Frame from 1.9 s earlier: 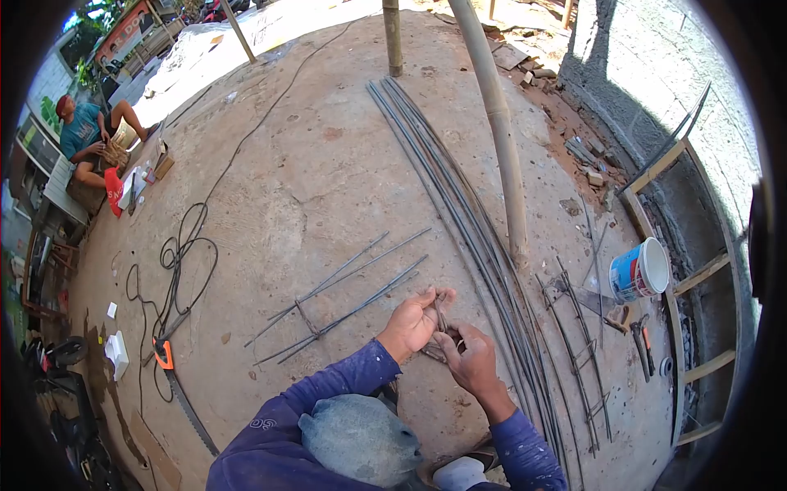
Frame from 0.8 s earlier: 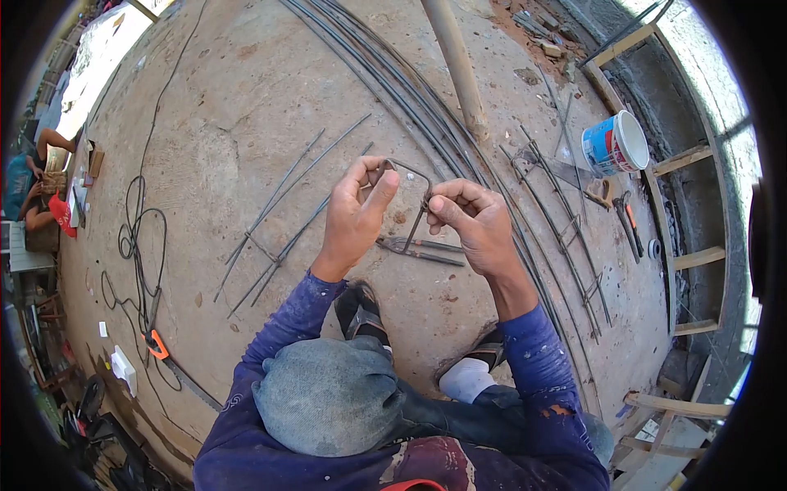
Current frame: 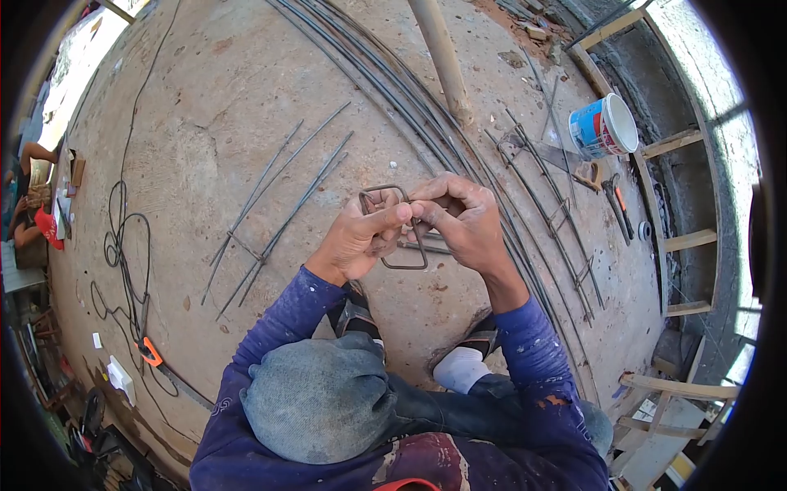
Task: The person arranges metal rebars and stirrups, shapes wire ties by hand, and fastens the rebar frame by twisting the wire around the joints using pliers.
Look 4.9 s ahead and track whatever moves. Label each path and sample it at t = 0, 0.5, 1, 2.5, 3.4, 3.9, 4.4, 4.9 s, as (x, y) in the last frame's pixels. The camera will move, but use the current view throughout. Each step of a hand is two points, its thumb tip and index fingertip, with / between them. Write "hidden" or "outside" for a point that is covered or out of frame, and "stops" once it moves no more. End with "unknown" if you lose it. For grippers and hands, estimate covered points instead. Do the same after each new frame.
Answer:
long-handled steel pliers: (428, 244) (428, 244) (428, 244) (384, 243) (373, 275) (405, 262) (417, 258) (439, 228)
rectangular steel stirrup: (393, 227) (379, 248) (397, 229) hidden hidden hidden hidden hidden
rebar frame of short rods tied to a stirrup: (262, 221) (262, 221) (262, 221) (249, 242) (332, 221) (327, 209) (280, 212) (204, 191)
left hand: (404, 207)/(391, 213) (376, 226)/(387, 224) (381, 198)/(391, 196) (255, 276)/(223, 236) (353, 219)/(313, 156) (340, 211)/(303, 172) (297, 198)/(273, 183) (170, 159)/(171, 145)
right hand: (416, 206)/(416, 204) (469, 162)/(478, 150) (416, 253)/(412, 239) (421, 259)/(410, 238) (397, 303)/(383, 293) (413, 291)/(405, 278) (427, 288)/(418, 275) (449, 260)/(440, 245)

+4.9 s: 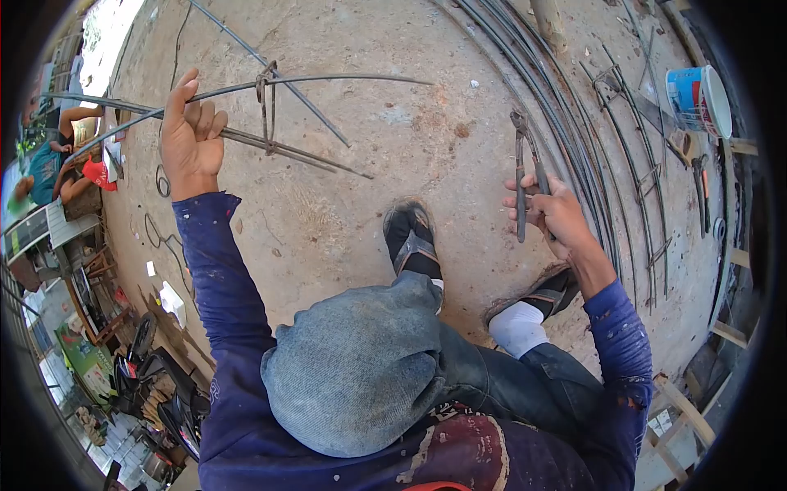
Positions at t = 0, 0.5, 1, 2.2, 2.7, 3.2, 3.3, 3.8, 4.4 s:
long-handled steel pliers: (528, 166) (614, 169) (542, 195) (448, 193) (448, 177) (427, 125) (414, 106) (426, 108) (444, 143)
rebar frame of short rods tied to a stirrup: (246, 110) (382, 118) (407, 116) (401, 127) (393, 110) (362, 78) (352, 71) (354, 69) (371, 91)
left hand: (197, 82)/(201, 68) (408, 187)/(390, 133) (398, 138)/(400, 95) (415, 148)/(409, 107) (404, 109)/(404, 120) (369, 67)/(373, 102) (359, 58)/(364, 91) (362, 66)/(373, 98) (383, 82)/(387, 104)
right hand: (532, 205)/(524, 185) (615, 209)/(607, 180) (556, 242)/(544, 215) (482, 228)/(451, 197) (450, 198)/(448, 213) (444, 148)/(454, 149) (443, 129)/(452, 122) (460, 138)/(464, 125) (465, 176)/(464, 157)

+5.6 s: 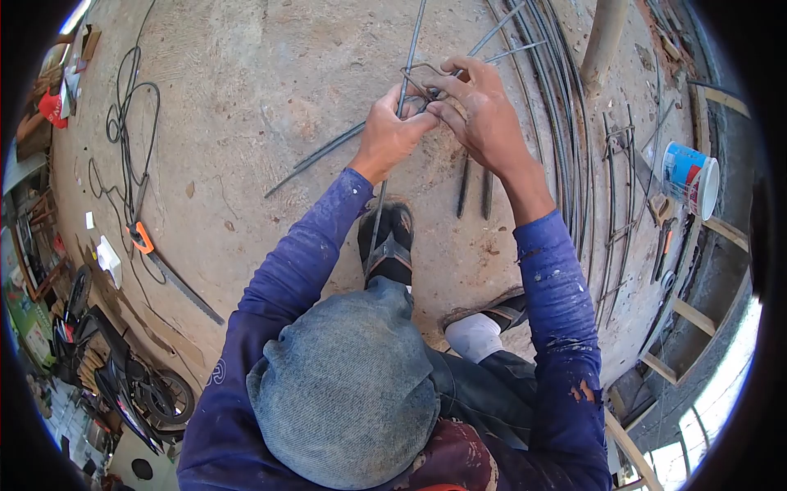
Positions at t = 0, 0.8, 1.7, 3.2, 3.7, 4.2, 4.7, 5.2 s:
rebar frame of short rods tied to a stirrup: (414, 93) (431, 95) (434, 108) (455, 131) (452, 129) (442, 118) (415, 123) (439, 119)
short steel rebar rod: hidden hidden hidden (465, 126) (465, 132) (464, 136) (666, 200) hidden
left hand: (432, 115)/(423, 98) (452, 123)/(442, 114) (442, 136)/(438, 125) (443, 147)/(453, 120) (440, 133)/(441, 135) (448, 135)/(442, 139) (409, 136)/(408, 131) (445, 130)/(432, 126)
right hand: (443, 98)/(442, 73) (458, 83)/(458, 75) (451, 134)/(450, 116) (497, 121)/(494, 119) (721, 114)/(726, 110) (475, 131)/(474, 125) (705, 245)/(699, 234) (555, 206)/(564, 202)

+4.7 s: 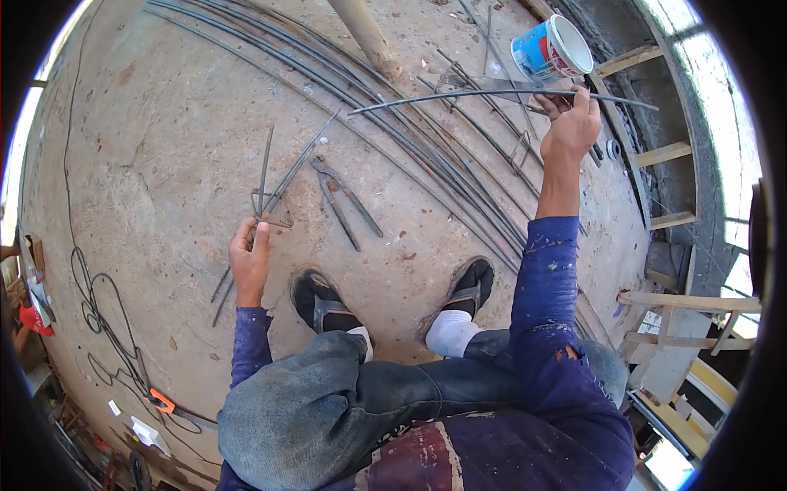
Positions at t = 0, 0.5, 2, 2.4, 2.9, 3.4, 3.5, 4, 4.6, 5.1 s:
long-handled steel pliers: (342, 200) (342, 200) (330, 237) (340, 232) (365, 230) (367, 209) (375, 219) hidden hidden hidden
rebar frame of short rods tied to a stirrup: (267, 209) (283, 193) (311, 197) (310, 196) (307, 202) (295, 200) stops
short steel rebar rod: hidden hidden (336, 206) (335, 211) (320, 228) (296, 217) (298, 214) (309, 208) (303, 219) (313, 217)
left hand: (266, 222)/(268, 217) (288, 199)/(284, 201) (339, 214)/(339, 189) (336, 222)/(316, 188) (324, 234)/(289, 175) (302, 226)/(280, 175) (305, 219)/(284, 177) (332, 199)/(323, 200) (314, 204)/(314, 208) (324, 204)/(325, 220)
right hand: (578, 88)/(564, 85) (427, 184)/(435, 174) (363, 256)/(340, 241) (355, 243)/(350, 244) (385, 250)/(387, 255) (401, 229)/(391, 218) (401, 236)/(387, 224) (342, 212)/(346, 198) (323, 190)/(320, 191) (337, 202)/(326, 192)

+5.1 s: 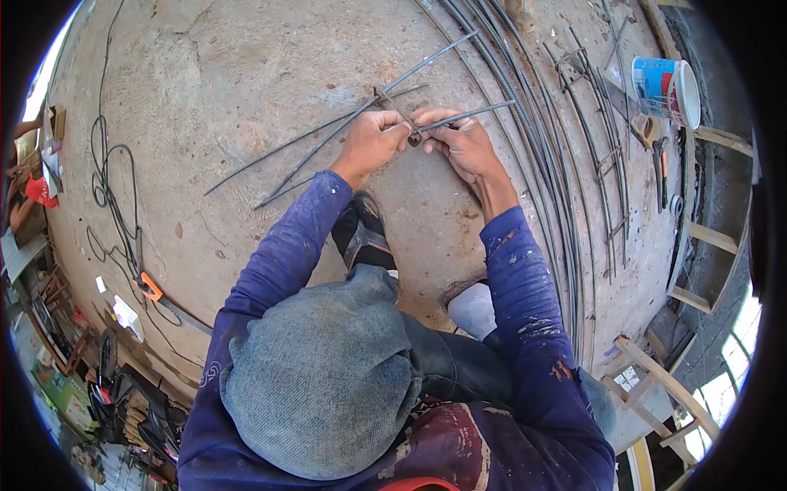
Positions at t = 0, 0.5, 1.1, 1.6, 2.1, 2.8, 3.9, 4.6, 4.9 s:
long-handled steel pliers: hidden (486, 189) (486, 189) (486, 189) (486, 189) (486, 189) (464, 163) (492, 183) (466, 191)
rebar frame of short rods tied to a stirrup: (381, 108) (380, 110) (374, 112) (374, 112) (374, 112) (374, 112) (372, 108) (394, 109) (412, 120)
short steel rebar rod: (392, 136) (395, 147) (370, 161) (364, 173) (374, 173) (321, 205) hidden hidden hidden
left hand: (410, 127)/(405, 144) (401, 132)/(405, 140) (373, 152)/(375, 160) (363, 159)/(365, 165) (369, 166)/(372, 171) (328, 209)/(328, 202) (351, 130)/(352, 108) (391, 118)/(392, 97) (402, 134)/(404, 102)
right hand: (426, 130)/(417, 115) (409, 143)/(419, 117) (464, 134)/(456, 111) (413, 155)/(413, 124) (384, 178)/(386, 169) (624, 55)/(632, 32) (480, 182)/(490, 147) (492, 211)/(487, 191) (482, 218)/(461, 187)

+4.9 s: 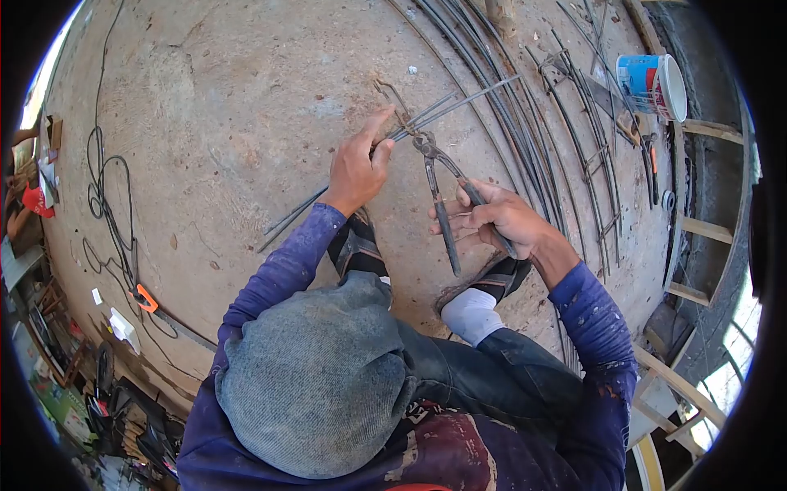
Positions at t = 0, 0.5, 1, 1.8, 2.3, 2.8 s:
long-handled steel pliers: (451, 194) (448, 192) (457, 204) (438, 167) (468, 160) (499, 138)
rebar frame of short rods tied to a stirrup: (398, 128) (393, 131) (406, 143) (390, 113) (410, 121) (419, 127)
left hand: (389, 141)/(389, 110) (384, 140)/(385, 108) (401, 131)/(389, 112) (381, 108)/(367, 133) (404, 125)/(387, 146) (410, 121)/(392, 151)
right hand: (468, 219)/(448, 191) (457, 202)/(438, 184) (462, 231)/(458, 233) (438, 209)/(433, 204) (484, 194)/(481, 169) (536, 153)/(514, 124)

